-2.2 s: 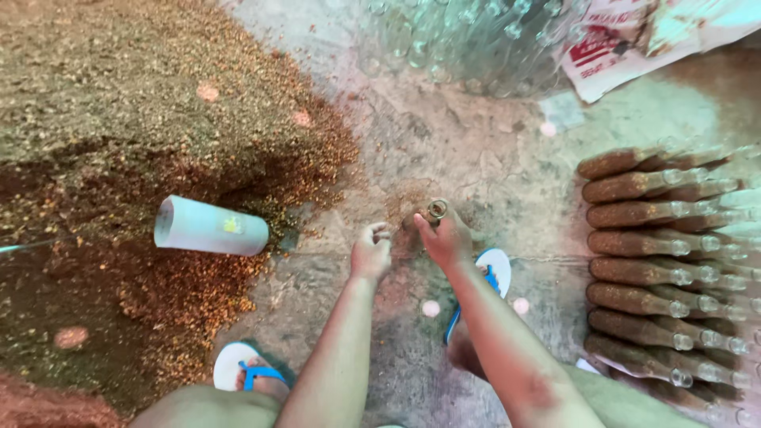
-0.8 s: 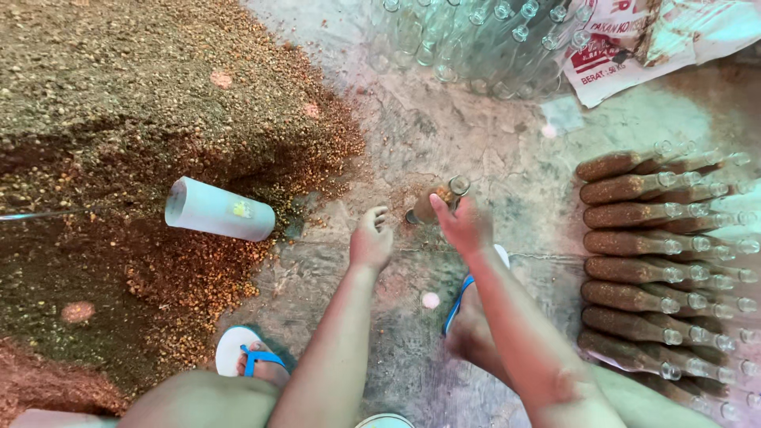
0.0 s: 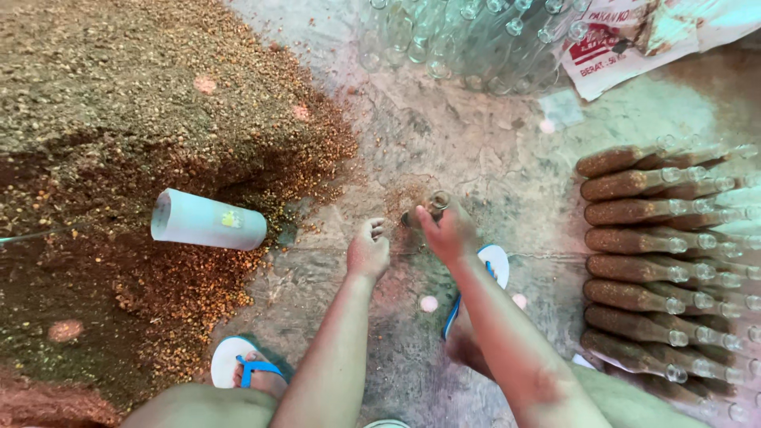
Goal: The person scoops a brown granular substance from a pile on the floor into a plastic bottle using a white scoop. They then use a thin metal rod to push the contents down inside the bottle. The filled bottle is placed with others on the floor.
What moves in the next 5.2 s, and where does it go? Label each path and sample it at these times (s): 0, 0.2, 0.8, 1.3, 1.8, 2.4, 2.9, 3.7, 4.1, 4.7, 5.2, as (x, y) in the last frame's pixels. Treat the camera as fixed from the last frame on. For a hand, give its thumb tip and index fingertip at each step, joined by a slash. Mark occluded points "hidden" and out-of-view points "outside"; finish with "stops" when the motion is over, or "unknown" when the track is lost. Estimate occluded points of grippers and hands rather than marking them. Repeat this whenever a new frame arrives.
glass bottle full of brown granules: (428, 212) (425, 214) (421, 202) (368, 215) (304, 257) (415, 243) (625, 236) (676, 394) (622, 383) (616, 385) (626, 396)
left hand: (382, 241)/(384, 222) (381, 242)/(383, 224) (393, 235)/(386, 211) (404, 254)/(377, 214) (348, 300)/(319, 237) (426, 283)/(416, 231) (619, 267)/(630, 221) (624, 397)/(641, 364) (635, 409)/(637, 373) (625, 407)/(629, 376) (605, 390)/(615, 377)
right hand: (420, 205)/(435, 215) (416, 211)/(428, 217) (415, 206)/(427, 201) (409, 217)/(377, 185) (281, 266)/(324, 249) (406, 249)/(442, 230) (644, 245)/(674, 217) (704, 407)/(725, 400) (650, 417)/(667, 396) (573, 417)/(581, 383) (645, 407)/(662, 398)

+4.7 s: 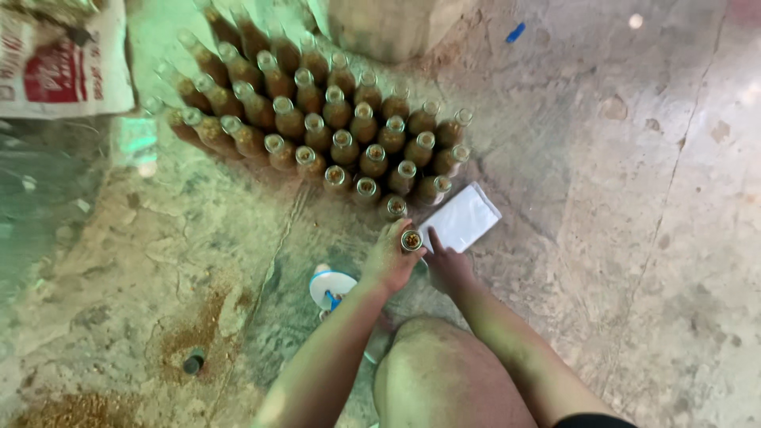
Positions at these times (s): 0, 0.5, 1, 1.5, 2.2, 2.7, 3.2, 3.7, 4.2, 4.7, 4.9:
glass bottle full of brown granules: (408, 243) (427, 229) (426, 218) (391, 214) hidden hidden hidden hidden hidden hidden hidden
clear glass bottle: hidden hidden hidden hidden hidden (27, 218) outside outside outside outside outside
left hand: (426, 249)/(408, 221) (425, 234)/(421, 212) (430, 238)/(428, 222) (390, 224)/(376, 212) (52, 232)/(42, 218) (51, 247)/(40, 240) outside outside outside outside outside
right hand: (441, 269)/(418, 243) (428, 235)/(427, 213) (433, 223)/(436, 205) (391, 227)/(388, 199) (25, 231)/outside (31, 215)/(30, 222) outside outside outside outside outside

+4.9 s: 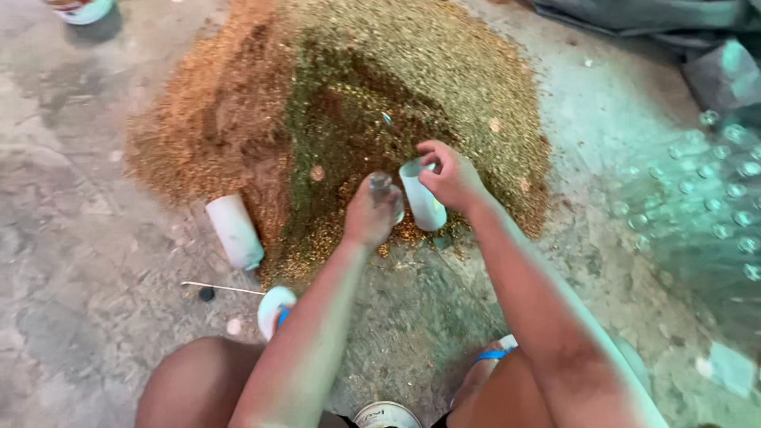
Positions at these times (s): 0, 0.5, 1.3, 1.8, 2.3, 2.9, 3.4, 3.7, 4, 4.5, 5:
clear glass bottle: (384, 199) (381, 223) (396, 233) (442, 323) (429, 330) (397, 265) (408, 258) (443, 364) (409, 331) (387, 278) (375, 250)
white plastic funnel scoop with yellow label: (422, 196) (428, 182) (431, 162) (430, 233) (411, 236) (404, 190) (407, 187) (405, 280) (386, 242) (383, 198) (384, 182)
left hand: (397, 193)/(392, 182) (391, 217)/(386, 207) (390, 218)/(394, 215) (442, 299)/(438, 290) (436, 304)/(419, 315) (392, 248)/(393, 255) (402, 250)/(404, 253) (445, 346)/(433, 346) (403, 302)/(401, 312) (382, 256)/(383, 258) (371, 233)/(372, 233)
right hand: (422, 175)/(418, 150) (414, 201)/(445, 175) (396, 198)/(427, 145) (416, 250)/(445, 219) (401, 244)/(424, 229) (387, 207)/(427, 171) (392, 215)/(430, 168) (397, 289)/(418, 263) (372, 250)/(400, 227) (369, 214)/(405, 181) (359, 217)/(395, 164)

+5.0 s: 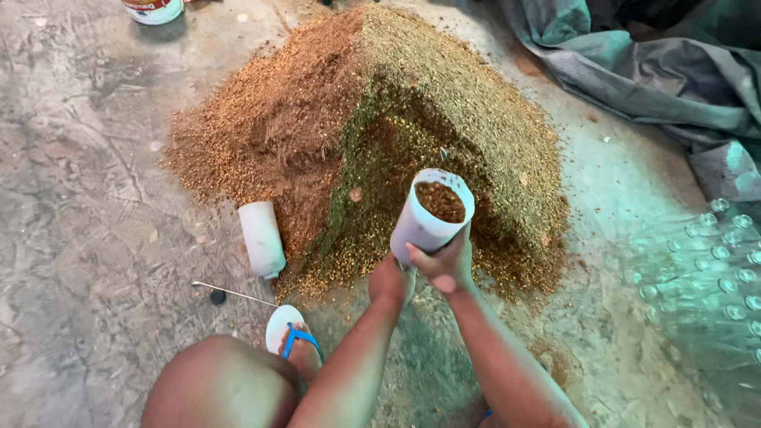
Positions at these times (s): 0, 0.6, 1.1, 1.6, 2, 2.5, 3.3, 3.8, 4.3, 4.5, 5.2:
clear glass bottle: (405, 282) (407, 305) hidden hidden hidden hidden hidden hidden hidden hidden (401, 274)
white plastic funnel scoop with yellow label: (430, 216) (431, 249) (427, 223) (417, 227) (419, 223) (414, 221) (425, 223) (427, 226) (426, 220) (420, 226) (429, 226)
thin metal rod with handle: (442, 155) (442, 155) (442, 155) (442, 155) (440, 156) (528, 111) (434, 223) (440, 205) (473, 190) (433, 207) (457, 219)
left hand: (404, 265)/(403, 265) (402, 278)/(403, 276) (397, 263)/(391, 259) (436, 252)/(406, 199) (438, 254)/(406, 200) (435, 252)/(401, 201) (440, 253)/(422, 203) (435, 247)/(416, 197) (440, 245)/(417, 194) (440, 249)/(418, 195) (444, 252)/(411, 196)
right hand: (404, 246)/(445, 202) (408, 276)/(440, 237) (410, 250)/(437, 217) (426, 261)/(427, 238) (425, 158)/(437, 149) (557, 80)/(536, 96) (435, 214)/(432, 207) (438, 210)/(436, 201) (468, 170)/(463, 179) (432, 206)/(432, 207) (455, 208)/(449, 218)

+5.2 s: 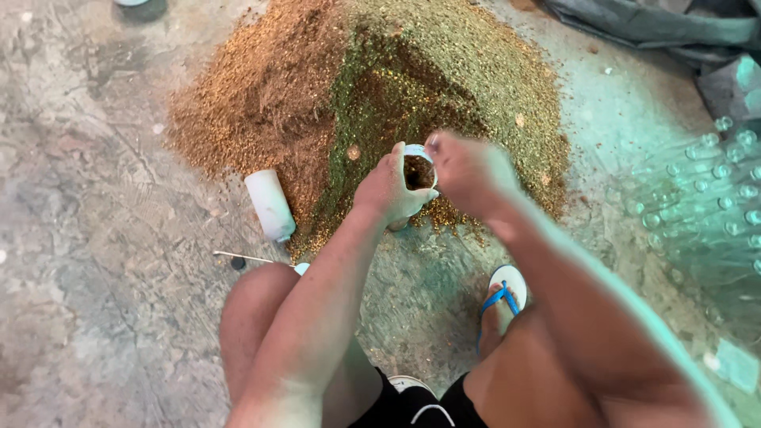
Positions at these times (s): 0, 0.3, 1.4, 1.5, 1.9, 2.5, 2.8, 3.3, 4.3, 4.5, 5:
thin metal rod with handle: (430, 152) (412, 155) (437, 137) (439, 144) (430, 143) (443, 126) (441, 147) (443, 128) (421, 151) (433, 152) (436, 128)
right hand: (435, 147)/(431, 159) (414, 164)/(418, 174) (440, 131)/(432, 145) (446, 136)/(439, 150) (439, 128)/(432, 142) (472, 109)/(464, 124) (452, 128)/(446, 128) (426, 132)/(432, 139) (428, 139)/(428, 153) (429, 144)/(431, 152) (435, 120)/(431, 126)

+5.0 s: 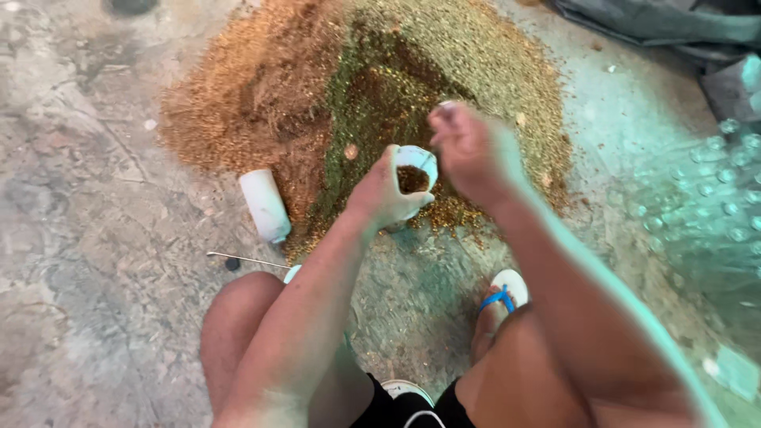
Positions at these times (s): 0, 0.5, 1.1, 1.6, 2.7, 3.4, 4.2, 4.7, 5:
thin metal rod with handle: (438, 137) (465, 145) (428, 155) (448, 151) (439, 145) (428, 155) (411, 168) (434, 155) (430, 161)
right hand: (436, 123)/(431, 129) (497, 109)/(482, 114) (424, 138)/(429, 142) (466, 117)/(458, 134) (454, 113)/(443, 121) (422, 150)/(421, 147) (413, 178)/(423, 181) (445, 133)/(445, 135) (431, 145)/(426, 157)

